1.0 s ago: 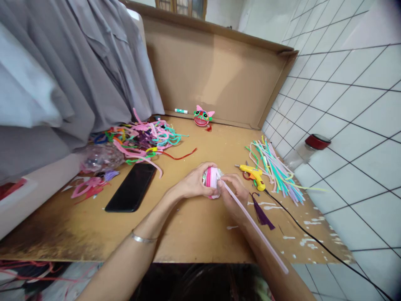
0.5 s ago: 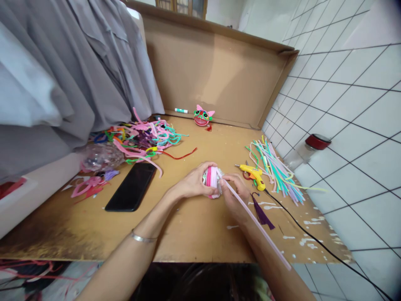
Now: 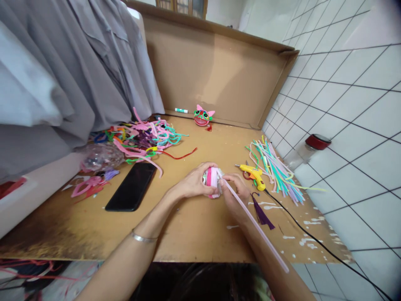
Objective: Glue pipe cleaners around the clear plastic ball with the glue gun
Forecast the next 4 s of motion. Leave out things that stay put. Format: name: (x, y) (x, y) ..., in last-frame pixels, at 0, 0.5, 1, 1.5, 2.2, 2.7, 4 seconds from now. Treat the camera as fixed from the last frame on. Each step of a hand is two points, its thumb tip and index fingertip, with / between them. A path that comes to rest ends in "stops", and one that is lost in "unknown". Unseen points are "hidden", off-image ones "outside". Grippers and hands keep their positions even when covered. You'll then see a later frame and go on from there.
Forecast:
light pink pipe cleaner strip: (254, 223) (251, 225) (205, 234) (226, 243) (222, 242) (213, 227) (189, 198)
yellow glue gun: (254, 175) (254, 175) (254, 175) (254, 175) (254, 175) (257, 172) (239, 163)
right hand: (155, 182)/(154, 180) (154, 182)/(154, 180) (154, 183)/(150, 182) (154, 186)/(146, 182) (153, 186)/(146, 182) (180, 169)/(189, 167) (175, 172)/(179, 172)

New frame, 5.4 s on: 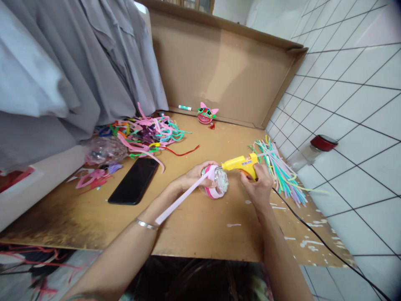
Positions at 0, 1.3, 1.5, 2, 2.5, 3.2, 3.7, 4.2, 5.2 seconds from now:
light pink pipe cleaner strip: (184, 196) (197, 206) (217, 214) (243, 219) (248, 220) (247, 220) (248, 220) (246, 219) (245, 218)
yellow glue gun: (243, 165) (266, 172) (261, 172) stops
right hand: (177, 171)/(180, 171) (189, 171)/(197, 170) (171, 176)/(179, 162) (158, 185)/(154, 176) (156, 182)/(152, 177) stops

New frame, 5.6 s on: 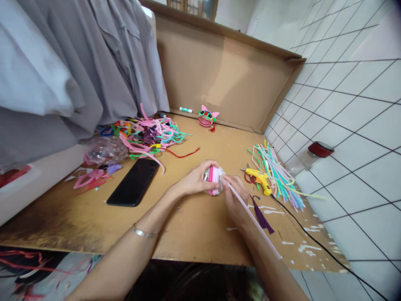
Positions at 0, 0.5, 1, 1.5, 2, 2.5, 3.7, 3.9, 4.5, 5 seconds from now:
clear plastic ball with pink bands: (214, 179) (214, 180) (214, 179) (214, 179) (215, 180) (216, 180) (219, 188) (221, 193) (221, 201) (221, 197)
light pink pipe cleaner strip: (251, 217) (248, 219) (248, 220) (246, 221) (247, 221) (245, 222) (222, 220) (192, 223) (184, 235) (207, 212)
left hand: (152, 186)/(152, 169) (152, 186)/(152, 169) (152, 186)/(154, 172) (153, 186)/(154, 172) (151, 197)/(155, 172) (151, 195)/(154, 172) (150, 197)/(154, 176) (150, 199)/(153, 176) (149, 202)/(153, 178) (151, 198)/(153, 177)
right hand: (158, 183)/(152, 178) (156, 184)/(151, 177) (155, 183)/(151, 177) (155, 183)/(151, 177) (155, 183)/(152, 177) (155, 183)/(152, 176) (153, 188)/(155, 172) (169, 177)/(162, 167) (168, 174)/(154, 173) (169, 174)/(157, 172)

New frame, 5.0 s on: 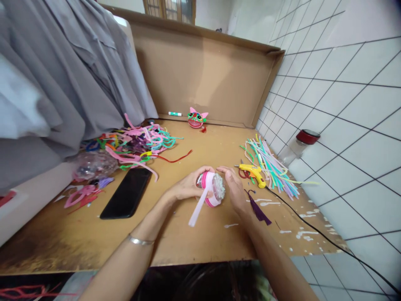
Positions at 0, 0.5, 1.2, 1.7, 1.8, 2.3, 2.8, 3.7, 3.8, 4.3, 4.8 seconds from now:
clear plastic ball with pink bands: (212, 187) (206, 179) (205, 177) (206, 177) (206, 177) (206, 177) (205, 177) (209, 185) (210, 185) (208, 185) (206, 177)
light pink pipe cleaner strip: (200, 203) (221, 203) (248, 196) (249, 198) (248, 199) (247, 199) (244, 202) (188, 173) (187, 162) (204, 170) (176, 139)
left hand: (145, 197)/(146, 176) (145, 192)/(146, 175) (146, 197)/(146, 174) (145, 196)/(146, 177) (145, 196)/(146, 177) (145, 195)/(148, 172) (145, 195)/(147, 175) (143, 190)/(145, 175) (143, 190)/(145, 175) (145, 192)/(146, 176) (139, 176)/(141, 168)
right hand: (160, 171)/(149, 171) (148, 187)/(146, 179) (152, 183)/(149, 183) (152, 183)/(149, 182) (152, 183)/(149, 182) (152, 183)/(149, 182) (150, 183)/(148, 181) (154, 176)/(149, 173) (154, 176)/(148, 173) (150, 179)/(144, 178) (161, 171)/(153, 171)

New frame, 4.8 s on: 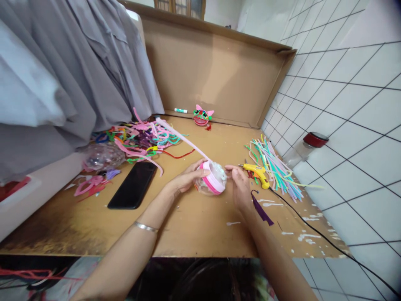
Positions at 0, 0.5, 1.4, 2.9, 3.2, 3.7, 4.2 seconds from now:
light pink pipe cleaner strip: (183, 139) (183, 133) (211, 165) (205, 168) stops
yellow glue gun: (258, 173) (258, 173) (264, 170) (239, 166) stops
left hand: (144, 174)/(145, 165) (143, 166)/(141, 160) (148, 185)/(148, 172) stops
right hand: (166, 170)/(158, 169) (165, 170)/(157, 170) (183, 172)/(197, 173) (172, 171)/(175, 167) stops

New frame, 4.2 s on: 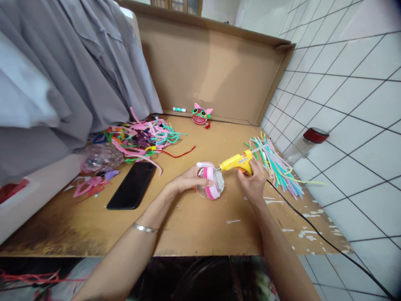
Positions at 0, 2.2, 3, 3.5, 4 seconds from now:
light pink pipe cleaner strip: (204, 166) (206, 166) (217, 163) (239, 180) (232, 207)
yellow glue gun: (240, 161) (252, 161) (250, 168) stops
right hand: (174, 168)/(176, 165) (178, 165)/(182, 170) (144, 170)/(141, 163) (158, 174)/(152, 172) (151, 183)/(146, 182)

